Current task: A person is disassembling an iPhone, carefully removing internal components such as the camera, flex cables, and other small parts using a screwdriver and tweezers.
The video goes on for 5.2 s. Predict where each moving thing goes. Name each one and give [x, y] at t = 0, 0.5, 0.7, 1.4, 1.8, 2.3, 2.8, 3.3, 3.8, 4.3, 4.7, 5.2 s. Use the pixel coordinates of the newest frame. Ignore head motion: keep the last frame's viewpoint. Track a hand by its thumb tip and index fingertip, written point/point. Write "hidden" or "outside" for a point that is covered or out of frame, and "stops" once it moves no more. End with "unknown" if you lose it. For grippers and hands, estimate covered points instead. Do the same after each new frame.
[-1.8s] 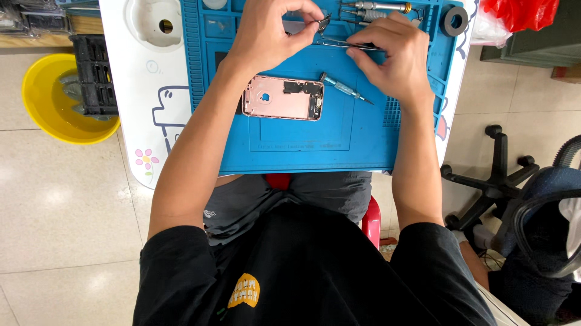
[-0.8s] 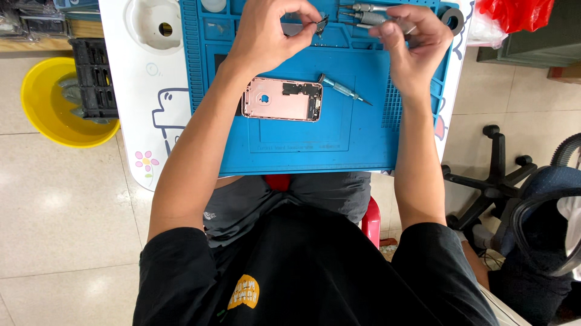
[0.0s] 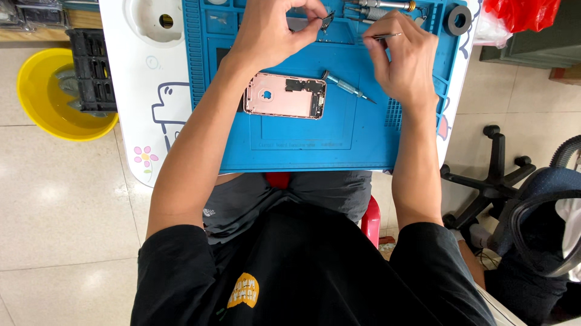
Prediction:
curved metal tweezers: [381, 36] [373, 35] [369, 35] [362, 41] [362, 40] [361, 40] [366, 35] [364, 36] [372, 34] [364, 40] [375, 36] [373, 21]
small black and silver phone module: [327, 20] [328, 20] [327, 21] [327, 21] [328, 21] [328, 20] [329, 21] [328, 21] [328, 18] [329, 16] [330, 14] [317, 29]
tiny black phone part: hidden hidden hidden hidden hidden hidden hidden hidden [325, 34] [325, 35] [330, 30] [334, 6]
right hand: [368, 35]/[369, 36] [363, 37]/[365, 37] [362, 36]/[359, 35] [353, 43]/[351, 37] [354, 41]/[351, 36] [351, 41]/[348, 36] [357, 34]/[354, 31] [354, 36]/[351, 31] [363, 33]/[359, 30] [357, 38]/[355, 34] [365, 35]/[362, 31] [368, 20]/[367, 13]

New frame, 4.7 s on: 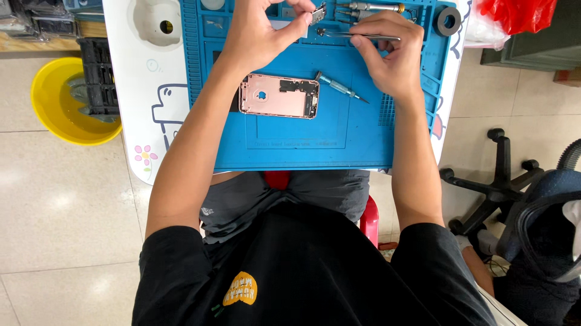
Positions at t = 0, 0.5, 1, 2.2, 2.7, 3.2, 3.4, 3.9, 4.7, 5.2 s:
curved metal tweezers: [363, 35] [360, 21] [382, 14] [386, 14] [386, 14] [385, 13] [385, 14] [361, 31] [359, 74] [367, 77]
light blue precision screwdriver: [340, 87] [340, 87] [340, 87] [340, 87] [340, 87] [340, 87] [340, 87] [340, 87] [339, 84] [395, 82]
small black and silver phone module: [318, 14] [306, 29] [322, 31] [337, 43] [321, 41] [310, 39] [315, 36] [298, 18] [301, 53] [300, 52]
tiny black phone part: [320, 32] [324, 8] stops
left hand: [306, 16]/[307, 15] [304, 29]/[303, 31] [315, 28]/[316, 36] [324, 34]/[328, 35] [313, 32]/[315, 38] [296, 29]/[300, 35] [304, 29]/[306, 31] [288, 26]/[286, 26] [293, 55]/[304, 45] [290, 54]/[302, 45]
right hand: [354, 34]/[351, 31] [356, 20]/[354, 13] [377, 15]/[375, 5] [378, 14]/[378, 3] [378, 15]/[380, 1] [377, 14]/[378, 2] [377, 14]/[378, 2] [354, 33]/[350, 27] [337, 94]/[348, 83] [395, 84]/[400, 84]

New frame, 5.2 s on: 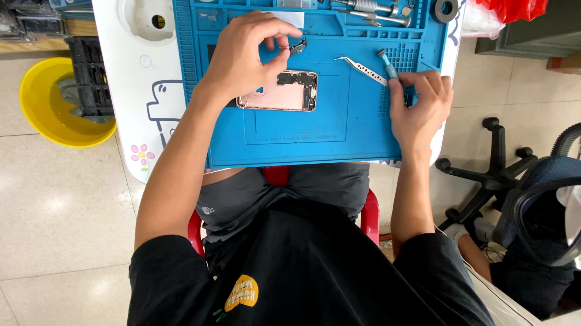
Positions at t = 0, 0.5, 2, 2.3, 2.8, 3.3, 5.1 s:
light blue precision screwdriver: [393, 74] [384, 85] stops
small black and silver phone module: [297, 46] [299, 57] stops
left hand: [287, 49]/[299, 39] [290, 52]/[297, 55] [281, 21]/[274, 17] [273, 15]/[267, 9] [271, 15]/[268, 7] [282, 26]/[269, 9] [276, 25]/[265, 18]
right hand: [393, 77]/[399, 76] [321, 64]/[324, 67] [320, 52]/[325, 57] [299, 46]/[306, 51] [305, 15]/[308, 4] [295, 18]/[305, 10] [292, 17]/[290, 22]

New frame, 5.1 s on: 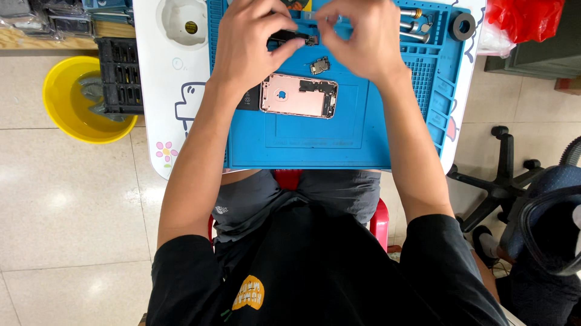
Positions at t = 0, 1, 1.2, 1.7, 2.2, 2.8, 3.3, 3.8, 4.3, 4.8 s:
small black and silver phone module: [320, 66] [320, 66] [320, 66] [316, 68] [327, 58] [332, 33] stops
left hand: [301, 35]/[292, 28] [284, 12]/[287, 6] [285, 12]/[287, 8] [292, 16]/[292, 14] [293, 18]/[292, 18] [294, 20]/[293, 19] stops
right hand: [317, 29]/[315, 33] [306, 29]/[306, 36] [305, 24]/[307, 26] [314, 70]/[311, 62] [324, 55]/[326, 59] [339, 29]/[340, 30] [331, 39]/[332, 40] [333, 40]/[332, 38] [335, 28]/[336, 26] [331, 26]/[334, 30]

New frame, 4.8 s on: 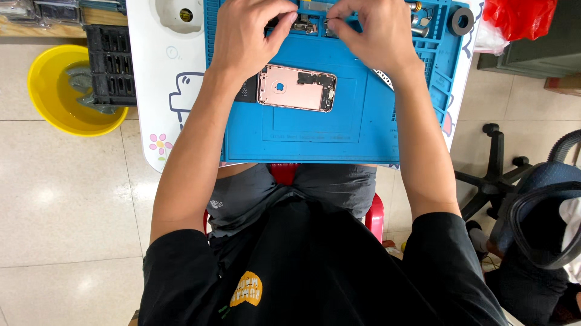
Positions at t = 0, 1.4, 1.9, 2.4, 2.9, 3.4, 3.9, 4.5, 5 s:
small black and silver phone module: [330, 28] [331, 30] [330, 32] [316, 60] stops
left hand: [295, 11]/[293, 12] [294, 12]/[292, 14] [295, 12]/[294, 14] [310, 63]/[312, 40] stops
right hand: [332, 17]/[334, 22] [340, 27]/[338, 26] [340, 29]/[339, 27] [325, 43]/[326, 46] [330, 26]/[333, 31] [330, 27]/[328, 33] [331, 28]/[327, 35] [386, 77]/[385, 71] [366, 80]/[373, 74]

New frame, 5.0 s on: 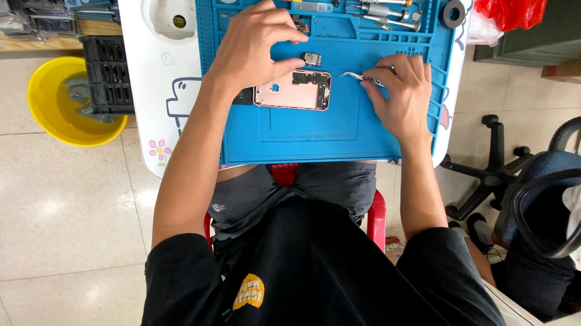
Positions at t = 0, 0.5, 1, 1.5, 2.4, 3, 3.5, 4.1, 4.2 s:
curved metal tweezers: [368, 80] [385, 36] [379, 36] [376, 39] [343, 36] [351, 34] [351, 36] [364, 26] [361, 28]
light blue precision screwdriver: [392, 80] [391, 79] [390, 77] [360, 98] [337, 113] stops
right hand: [362, 77]/[368, 72] [383, 31]/[383, 33] [380, 31]/[376, 33] [376, 36]/[373, 36] [341, 34]/[337, 32] [350, 29]/[346, 32] [350, 30]/[347, 33] [368, 22]/[365, 24] [365, 23]/[362, 24]

